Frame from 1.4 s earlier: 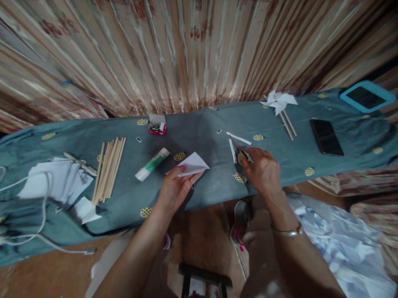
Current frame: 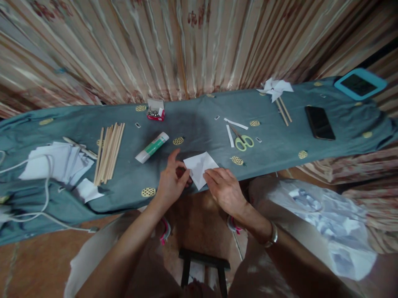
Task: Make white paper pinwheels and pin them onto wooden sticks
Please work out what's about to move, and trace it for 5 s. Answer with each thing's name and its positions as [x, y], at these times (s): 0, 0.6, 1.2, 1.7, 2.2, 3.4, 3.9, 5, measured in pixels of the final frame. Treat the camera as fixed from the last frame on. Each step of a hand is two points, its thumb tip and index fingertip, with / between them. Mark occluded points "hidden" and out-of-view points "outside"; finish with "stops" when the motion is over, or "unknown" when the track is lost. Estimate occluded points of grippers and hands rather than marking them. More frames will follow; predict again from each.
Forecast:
left hand: [191, 171]/[182, 149] [197, 177]/[201, 175] [197, 170]/[196, 161] [197, 167]/[197, 159] [196, 166]/[196, 159] [197, 166]/[199, 159] [204, 187]/[211, 169] [204, 188]/[209, 171]
right hand: [207, 181]/[200, 178] [211, 177]/[205, 176] [211, 166]/[211, 170] [210, 164]/[211, 168] [210, 163]/[211, 167] [210, 162]/[211, 167] [210, 162]/[209, 166] [211, 170]/[210, 160]

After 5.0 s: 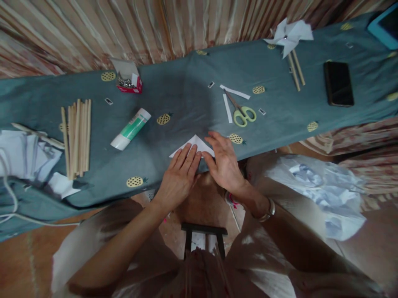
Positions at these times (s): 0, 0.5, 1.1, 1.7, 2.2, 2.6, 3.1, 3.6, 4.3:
white paper square: [195, 145] [195, 150] [191, 143] [175, 156] [162, 133] [149, 118] [177, 112] [181, 108] [162, 100]
green-handled scissors: [240, 112] [240, 112] [240, 112] [240, 112] [236, 114] [239, 119] [223, 109] [226, 103] [188, 145]
left hand: [197, 173]/[201, 154] [174, 177]/[176, 157] [166, 161]/[160, 142] [179, 149]/[177, 144] [160, 129]/[158, 123] [148, 116]/[144, 113] [175, 109]/[173, 110] [176, 105]/[175, 119] [156, 97]/[158, 103]
right hand: [203, 153]/[202, 141] [221, 156]/[218, 145] [209, 155]/[207, 156] [198, 159]/[201, 161] [242, 114]/[243, 111] [244, 126]/[244, 122] [215, 115]/[213, 111] [220, 102]/[212, 111] [183, 159]/[180, 156]

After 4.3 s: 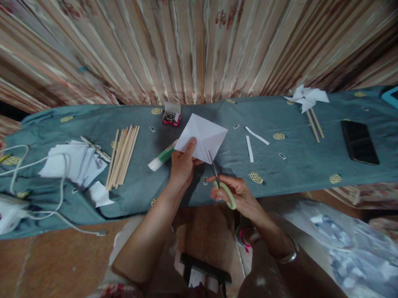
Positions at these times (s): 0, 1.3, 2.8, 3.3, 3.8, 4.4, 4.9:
white paper square: [201, 138] [203, 139] [208, 143] [203, 140] [217, 156] [228, 154] [204, 140]
green-handled scissors: [218, 179] [217, 182] [219, 180] [219, 183] [260, 159] [258, 154] [237, 177]
left hand: [198, 136]/[197, 139] [199, 139]/[198, 142] [205, 142]/[202, 147] [200, 139]/[198, 141] [215, 152]/[212, 154] [238, 167]/[233, 162] [209, 145]/[203, 144]
right hand: [214, 192]/[207, 186] [209, 195]/[209, 185] [209, 193]/[211, 184] [212, 196]/[210, 191] [252, 166]/[244, 160] [239, 158]/[244, 155] [232, 183]/[223, 178]

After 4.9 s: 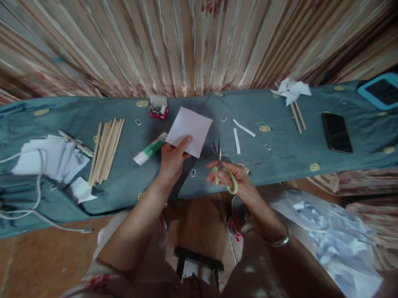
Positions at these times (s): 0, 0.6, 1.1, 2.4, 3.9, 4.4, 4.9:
white paper square: [189, 132] [198, 133] [200, 132] [201, 133] [205, 137] stops
green-handled scissors: [220, 166] [211, 175] [211, 174] [213, 174] stops
left hand: [194, 136]/[189, 136] [201, 137]/[196, 146] [202, 138]/[197, 148] [203, 144]/[200, 147] [208, 148]/[204, 147] stops
right hand: [216, 172]/[209, 170] [203, 185]/[201, 183] [203, 182]/[202, 182] [202, 183]/[203, 180] [204, 184]/[206, 181] stops

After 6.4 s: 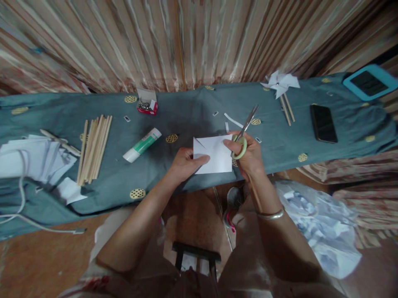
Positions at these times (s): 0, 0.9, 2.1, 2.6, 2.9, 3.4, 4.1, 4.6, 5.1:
white paper square: [213, 154] [206, 137] [182, 128] [183, 128] [182, 128] [184, 130] [184, 132] stops
green-handled scissors: [242, 136] [240, 130] [200, 167] stops
left hand: [211, 159]/[208, 159] [205, 141]/[202, 138] [180, 129]/[183, 125] [180, 131]/[183, 124] [180, 127]/[183, 125] [182, 131]/[185, 127] [183, 134]/[187, 131] stops
right hand: [222, 140]/[229, 136] [222, 130]/[227, 132] [191, 174]/[196, 178] stops

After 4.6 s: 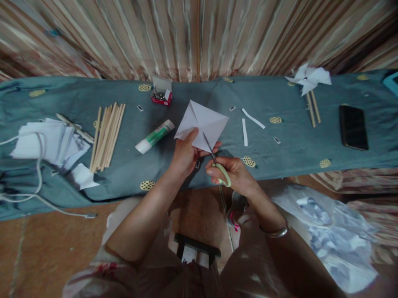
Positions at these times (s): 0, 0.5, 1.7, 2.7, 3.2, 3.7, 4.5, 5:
white paper square: [201, 126] [201, 127] [198, 125] [225, 154] [228, 141] [202, 124] [202, 121] [205, 123]
green-handled scissors: [216, 163] [215, 164] [214, 165] [257, 145] [261, 138] [232, 154] [227, 166] [227, 167]
left hand: [200, 128]/[204, 125] [200, 128]/[204, 126] [199, 125]/[200, 123] [226, 152]/[221, 152] [234, 151]/[226, 156] [206, 127]/[200, 127] [203, 123]/[203, 125] [205, 124]/[204, 126]
right hand: [205, 171]/[209, 174] [204, 172]/[209, 175] [204, 173]/[209, 176] [237, 151]/[242, 146] [242, 138]/[246, 141] [223, 157]/[220, 162] [220, 175]/[219, 178] [219, 174]/[218, 177]

